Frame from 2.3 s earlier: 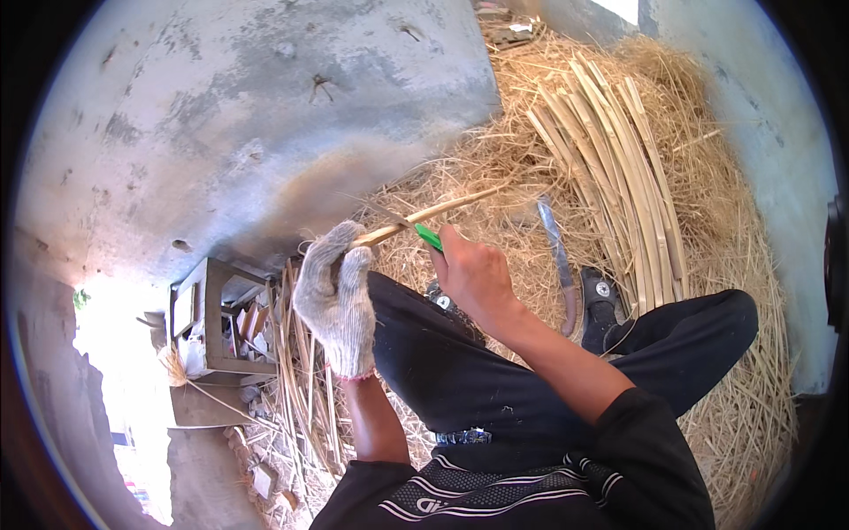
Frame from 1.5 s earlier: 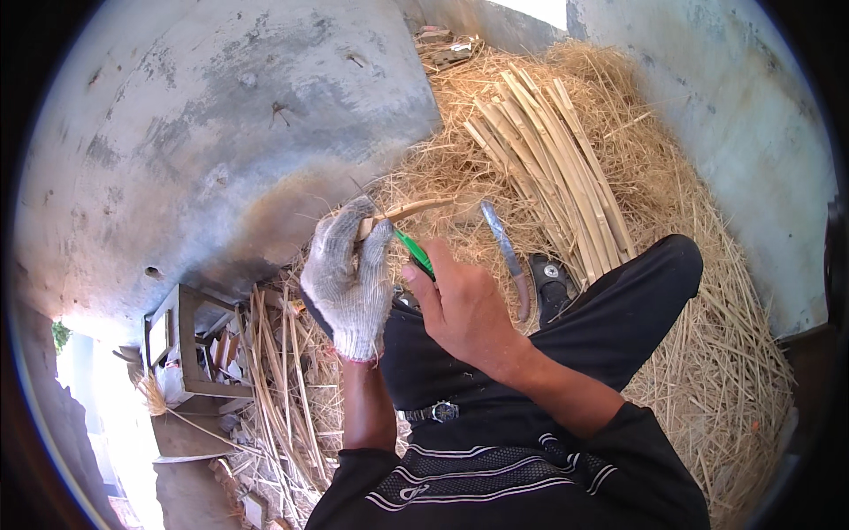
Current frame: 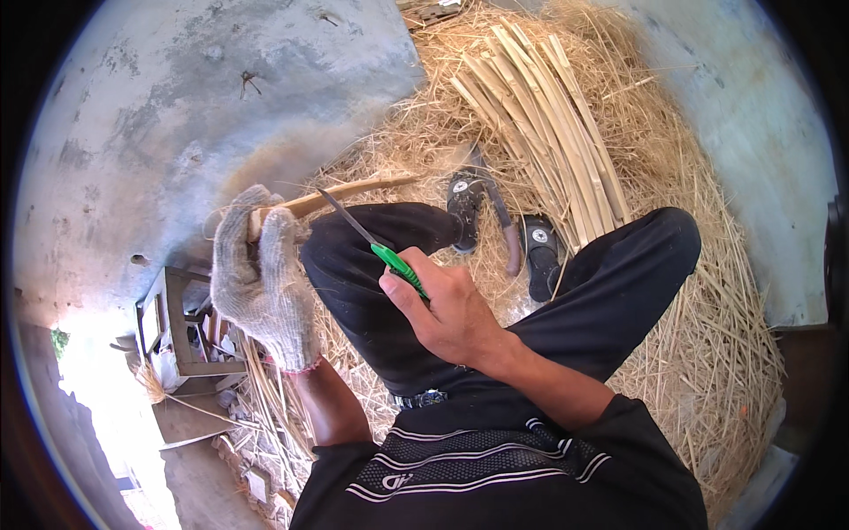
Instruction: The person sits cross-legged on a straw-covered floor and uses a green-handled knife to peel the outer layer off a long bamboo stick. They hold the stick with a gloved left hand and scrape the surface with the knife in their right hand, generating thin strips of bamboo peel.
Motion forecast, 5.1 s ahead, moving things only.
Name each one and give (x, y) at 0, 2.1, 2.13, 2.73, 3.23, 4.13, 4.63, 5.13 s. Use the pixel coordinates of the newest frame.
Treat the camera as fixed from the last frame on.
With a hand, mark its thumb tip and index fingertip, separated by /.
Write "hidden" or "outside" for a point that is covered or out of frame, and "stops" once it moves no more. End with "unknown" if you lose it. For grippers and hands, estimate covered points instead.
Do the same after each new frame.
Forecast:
long bamboo stick: (340, 192) (329, 198) (329, 197) (316, 196) (315, 188) (328, 186) (314, 187) (306, 184)
green-handled knife: (379, 250) (361, 227) (352, 229) (373, 203) (357, 204) (426, 213) (361, 212) (374, 191)
left hand: (276, 212)/(253, 195) (278, 229)/(254, 215) (277, 229)/(253, 218) (248, 235)/(232, 224) (243, 222)/(228, 209) (248, 220)/(236, 206) (224, 224)/(215, 216) (221, 214)/(215, 206)
right hand: (388, 280)/(398, 277) (374, 239)/(385, 234) (368, 242)/(380, 236) (381, 222)/(389, 217) (365, 221)/(376, 221) (423, 219)/(434, 222) (367, 228)/(384, 234) (380, 199)/(394, 200)

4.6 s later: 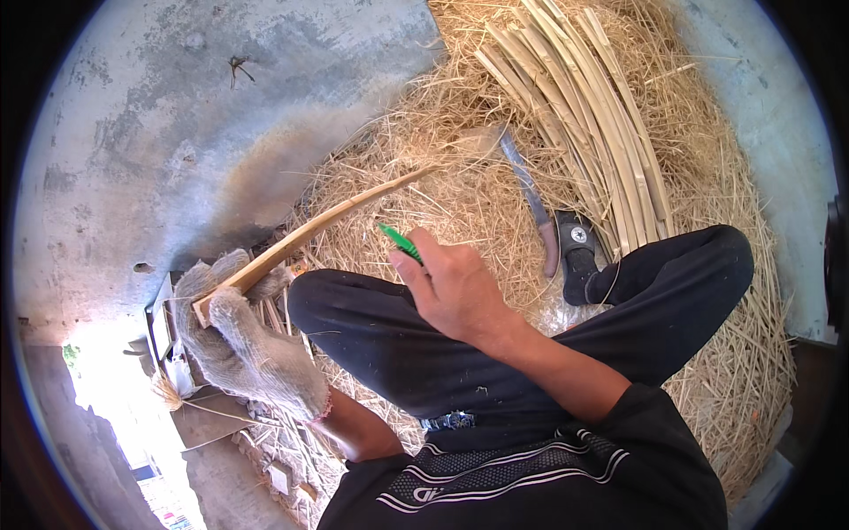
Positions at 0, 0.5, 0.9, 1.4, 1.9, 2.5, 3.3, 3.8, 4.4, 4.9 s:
long bamboo stick: (326, 219) (314, 216) (312, 224) (328, 245) (337, 265) (348, 274) (346, 280) (351, 272) (372, 286) (362, 298)
green-handled knife: (389, 232) (400, 194) (426, 185) (344, 259) (393, 273) (391, 274) (342, 315) (436, 240) (387, 302) (381, 269)
left hand: (209, 293)/(199, 271) (203, 277)/(196, 258) (210, 280)/(202, 261) (263, 317)/(234, 284) (293, 318)/(249, 306) (316, 326)/(268, 309) (292, 334)/(258, 318) (304, 330)/(265, 308) (346, 348)/(304, 322) (328, 325)/(297, 303)
right hand: (398, 255)/(417, 257) (408, 204)/(424, 204) (432, 205)/(445, 207) (370, 310)/(372, 272) (410, 316)/(402, 277) (405, 320)/(399, 289) (376, 352)/(378, 319) (437, 269)/(442, 257) (404, 338)/(407, 315) (398, 301)/(406, 281)

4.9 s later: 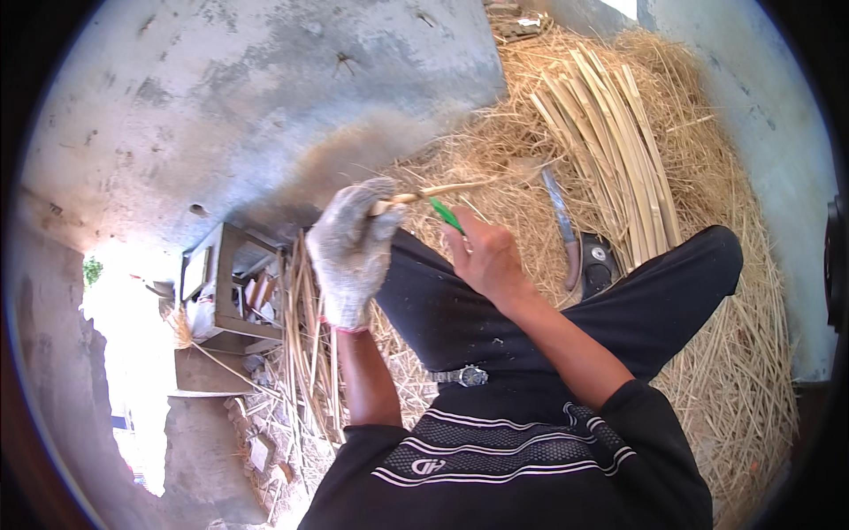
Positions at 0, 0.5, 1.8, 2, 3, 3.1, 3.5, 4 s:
long bamboo stick: (431, 192) (438, 192) (440, 180) (443, 182) (451, 182) (443, 185) (438, 191) (437, 190)
green-handled knife: (438, 205) (478, 209) (438, 223) (467, 214) (477, 211) (443, 216) (417, 222) (485, 210)
left hand: (402, 207)/(387, 186) (402, 214)/(381, 192) (407, 204)/(378, 188) (411, 201)/(384, 192) (408, 205)/(385, 193) (406, 215)/(385, 203) (401, 225)/(382, 207) (399, 225)/(384, 207)
right hand: (445, 231)/(453, 219) (485, 235)/(488, 241) (448, 250)/(458, 252) (460, 240)/(472, 245) (479, 225)/(488, 233) (457, 234)/(467, 242) (431, 250)/(449, 253) (478, 222)/(496, 232)

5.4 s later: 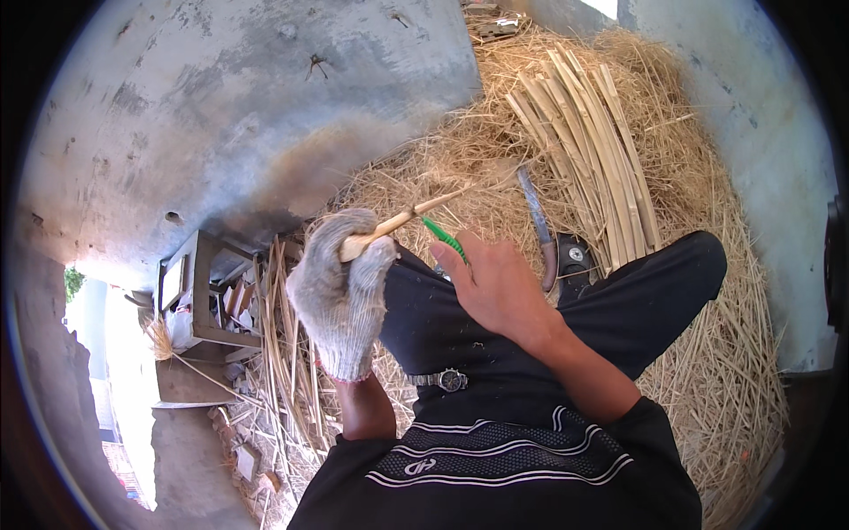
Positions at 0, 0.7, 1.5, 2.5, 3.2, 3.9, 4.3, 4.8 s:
long bamboo stick: (411, 213) (414, 185) (408, 194) (421, 185) (412, 192) (422, 185) (423, 182) (408, 186)
green-handled knife: (432, 227) (491, 223) (481, 223) (476, 214) (424, 213) (425, 201) (460, 201) (432, 194)
left hand: (386, 237)/(363, 221) (370, 193)/(365, 190) (372, 215)/(367, 210) (375, 193)/(372, 193) (356, 200)/(358, 203) (356, 196)/(359, 200) (352, 200)/(354, 203) (341, 203)/(348, 204)
right hand: (441, 250)/(465, 261) (494, 238)/(497, 242) (482, 250)/(490, 258) (477, 225)/(483, 238) (430, 226)/(441, 241) (432, 217)/(447, 228) (452, 214)/(462, 227) (432, 208)/(448, 215)

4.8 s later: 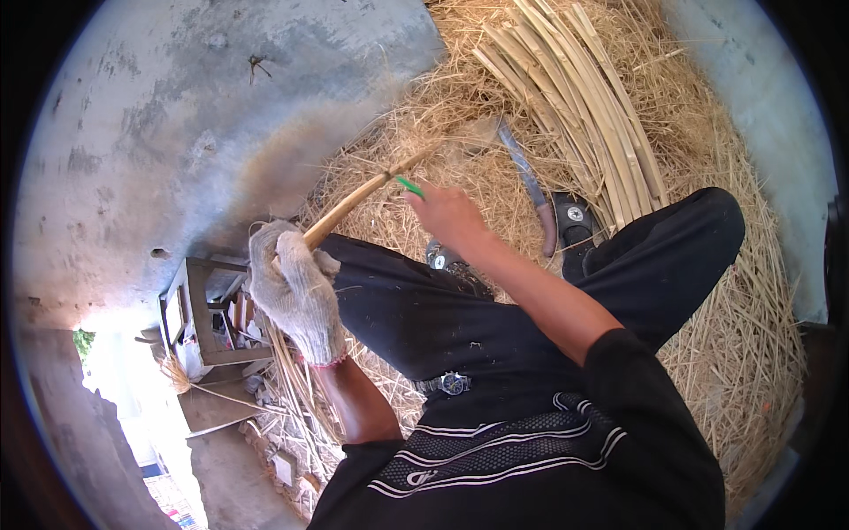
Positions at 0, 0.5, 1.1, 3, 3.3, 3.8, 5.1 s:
long bamboo stick: (361, 193) (313, 221) (338, 198) (357, 222) (333, 210) (331, 205) (297, 97)
green-handled knife: (403, 182) (406, 201) (407, 194) (501, 222) (442, 209) (453, 209) (428, 186)
left hand: (287, 234)/(298, 230) (139, 293)/(163, 275) (228, 224)/(198, 215) (196, 261)/(228, 263) (175, 254)/(207, 250) (191, 238)/(198, 236) (194, 39)/(217, 53)
right hand: (404, 198)/(426, 201) (416, 219)/(428, 224) (414, 223)/(433, 223) (487, 224)/(501, 222) (447, 222)/(462, 226) (464, 232)/(473, 229) (425, 206)/(436, 208)

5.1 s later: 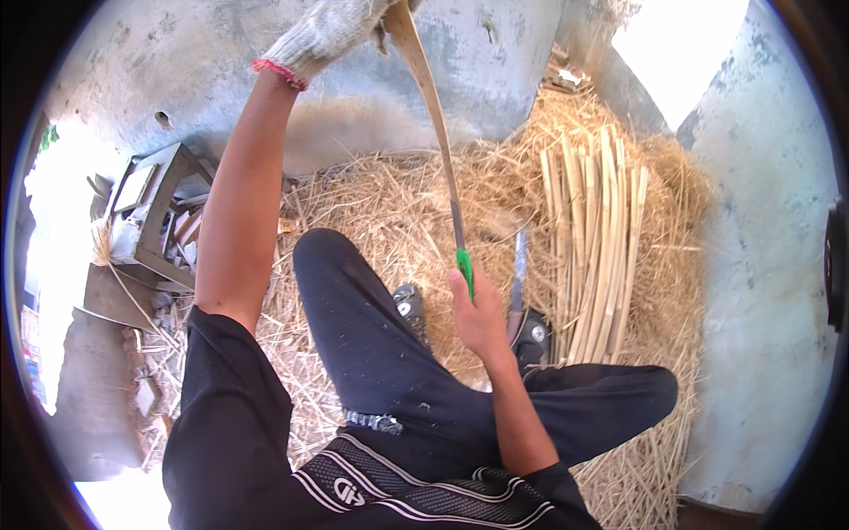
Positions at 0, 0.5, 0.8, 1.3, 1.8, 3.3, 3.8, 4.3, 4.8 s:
long bamboo stick: (434, 113) (453, 124) (475, 194) (471, 219) (457, 271) (403, 297) (433, 303) (439, 319) (416, 299)
green-handled knife: (462, 256) (479, 266) (477, 255) (439, 245) (432, 282) (397, 314) (512, 331) (462, 311) (409, 328)
left hand: outside/(403, 5) outside/(456, 22) (501, 102)/(479, 72) (422, 147)/(432, 112) (376, 239)/(361, 226) (274, 296)/(289, 277) (311, 275)/(322, 286) (410, 318)/(393, 303) (340, 290)/(335, 280)
right hand: (452, 272)/(454, 276) (474, 284)/(466, 289) (468, 277)/(461, 277) (420, 277)/(438, 271) (423, 305)/(440, 300) (399, 335)/(416, 337) (490, 330)/(495, 326) (445, 328)/(457, 331) (413, 337)/(425, 336)

